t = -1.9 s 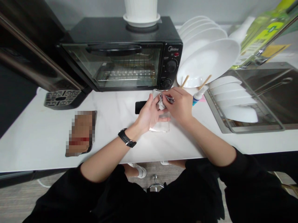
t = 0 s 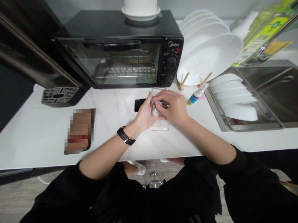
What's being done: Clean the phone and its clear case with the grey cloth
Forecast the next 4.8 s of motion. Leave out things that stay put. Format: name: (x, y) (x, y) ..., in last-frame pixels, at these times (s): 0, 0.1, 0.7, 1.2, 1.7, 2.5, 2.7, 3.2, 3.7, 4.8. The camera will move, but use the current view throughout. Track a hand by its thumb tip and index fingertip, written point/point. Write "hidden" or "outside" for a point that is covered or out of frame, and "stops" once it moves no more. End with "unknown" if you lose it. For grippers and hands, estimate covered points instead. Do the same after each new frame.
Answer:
clear phone case: (160, 110) (156, 106) (152, 108) (152, 108) (154, 109) (153, 108) (152, 109) (152, 110) (151, 109) hidden
grey cloth: (156, 108) (154, 113) (168, 92) (146, 126) (165, 97) (148, 121) (155, 108) (159, 102) (146, 124) (144, 124)
left hand: (152, 91)/(166, 91) (147, 88)/(161, 85) (159, 87)/(167, 98) (159, 94)/(165, 94) (161, 95)/(162, 105) (161, 101)/(165, 92) (159, 97)/(161, 98) (159, 97)/(160, 102) (159, 102)/(164, 93) unknown
right hand: (154, 101)/(152, 103) (150, 107)/(148, 109) (173, 88)/(167, 85) (145, 125)/(142, 125) (164, 90)/(161, 91) (148, 120)/(145, 117) (155, 107)/(151, 105) (158, 100)/(155, 99) (144, 125)/(142, 122) (144, 128)/(141, 126)

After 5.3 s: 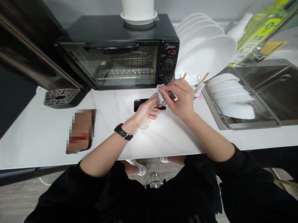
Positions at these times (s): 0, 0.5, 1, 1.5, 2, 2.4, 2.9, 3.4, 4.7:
grey cloth: (162, 94) (148, 117) (151, 111) (158, 101) (144, 122) (163, 95) (149, 113) (150, 112) (147, 118)
left hand: (160, 96)/(161, 100) (157, 99)/(158, 96) (155, 100)/(155, 97) (159, 98)/(159, 102) (156, 99)/(158, 94) (161, 96)/(161, 99) (158, 99)/(160, 95) (157, 99)/(158, 96) (159, 102)/(161, 93)
right hand: (162, 92)/(157, 91) (147, 119)/(144, 116) (150, 110)/(147, 108) (157, 98)/(154, 98) (144, 125)/(141, 122) (161, 93)/(158, 91) (149, 115)/(146, 113) (149, 113)/(146, 111) (145, 119)/(143, 117)

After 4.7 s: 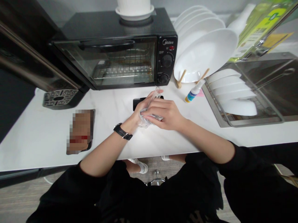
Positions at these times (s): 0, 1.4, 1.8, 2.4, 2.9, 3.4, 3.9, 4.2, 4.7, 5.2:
clear phone case: (149, 107) (148, 108) (150, 108) (150, 108) (149, 108) (147, 111) (148, 100) (154, 101) (138, 91) (156, 101)
grey cloth: (146, 118) (148, 112) (160, 96) (142, 124) (155, 103) (152, 106) (163, 94) (162, 94) (162, 91) (166, 93)
left hand: (158, 100)/(160, 91) (156, 100)/(158, 96) (160, 97)/(161, 99) unknown
right hand: (144, 119)/(142, 116) (147, 112)/(144, 109) (159, 89)/(156, 91) (144, 127)/(140, 126) (154, 100)/(151, 99) (153, 105)/(147, 101) (163, 87)/(158, 83) (160, 87)/(157, 86) (168, 85)/(162, 83) (170, 90)/(161, 88)

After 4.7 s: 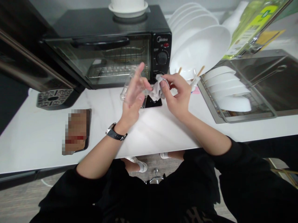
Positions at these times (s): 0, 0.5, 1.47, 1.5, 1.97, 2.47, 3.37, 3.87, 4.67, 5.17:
clear phone case: (133, 88) (152, 98) (152, 99) stops
left hand: (145, 98)/(146, 67) (158, 104)/(161, 86) (159, 107)/(162, 89) (159, 107)/(162, 89) (159, 109)/(162, 88) (162, 106)/(164, 91) (160, 106)/(162, 89) (162, 107)/(164, 93) (159, 107)/(162, 89) (160, 106)/(164, 98)
right hand: (163, 82)/(158, 80) (165, 86)/(156, 85) (163, 92)/(154, 88) (163, 91)/(154, 87) (166, 87)/(156, 83) (152, 110)/(144, 106) (166, 86)/(157, 83) (157, 107)/(149, 105) (166, 87)/(156, 83) (158, 102)/(148, 97)

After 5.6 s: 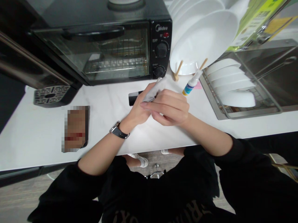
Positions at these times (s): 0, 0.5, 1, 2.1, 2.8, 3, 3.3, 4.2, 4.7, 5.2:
grey cloth: (151, 97) (157, 87) (159, 84) (159, 85) (155, 90) (154, 90) (157, 86) (155, 89) stops
right hand: (149, 111)/(139, 105) (158, 94)/(150, 84) (165, 80)/(157, 76) (162, 85)/(152, 79) (155, 98)/(145, 94) (154, 101)/(143, 96) (158, 91)/(147, 85) (155, 100)/(145, 96) (156, 90)/(146, 88) (158, 88)/(148, 87)

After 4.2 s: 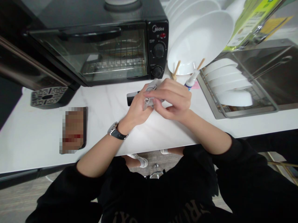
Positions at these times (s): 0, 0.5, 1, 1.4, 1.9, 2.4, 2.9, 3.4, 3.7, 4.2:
grey cloth: (152, 89) (152, 89) (154, 88) (152, 90) (158, 89) (156, 89) (150, 98) (155, 88) stops
left hand: (158, 103)/(160, 92) (155, 105)/(155, 88) (158, 102)/(158, 90) (158, 101)/(159, 91) (157, 105)/(157, 85) (159, 102)/(159, 88) (159, 103)/(159, 86) (158, 106)/(158, 88) (156, 106)/(156, 84) (157, 107)/(159, 91)
right hand: (153, 101)/(142, 96) (153, 91)/(143, 89) (155, 88)/(145, 87) (152, 99)/(142, 94) (158, 80)/(150, 78) (156, 87)/(147, 85) (148, 105)/(139, 100) (156, 92)/(146, 89) (158, 86)/(147, 84) (150, 100)/(141, 91)

